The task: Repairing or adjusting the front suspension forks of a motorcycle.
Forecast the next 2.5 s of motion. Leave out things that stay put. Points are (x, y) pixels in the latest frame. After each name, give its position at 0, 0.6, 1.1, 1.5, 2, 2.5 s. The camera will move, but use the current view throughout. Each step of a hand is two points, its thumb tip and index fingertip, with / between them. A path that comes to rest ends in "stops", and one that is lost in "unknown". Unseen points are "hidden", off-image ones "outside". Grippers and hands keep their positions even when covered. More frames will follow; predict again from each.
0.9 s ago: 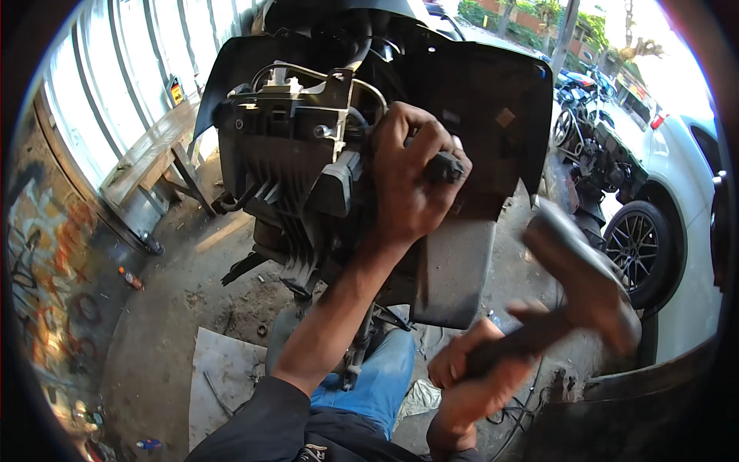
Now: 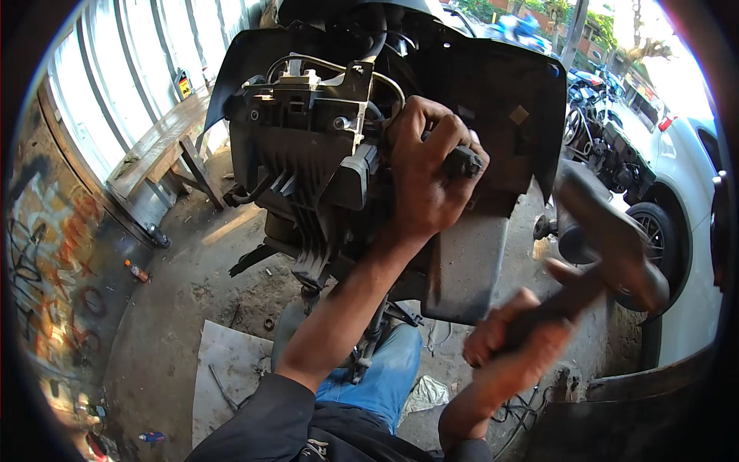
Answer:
ball-peen hammer: (591, 281) (601, 320) (529, 246) (606, 436) (557, 285) (561, 278)
right hand: (582, 333)/(560, 267) (563, 371)/(505, 319) (520, 294)/(507, 254) (578, 397)/(576, 328) (532, 329)/(512, 281) (536, 324)/(524, 273)

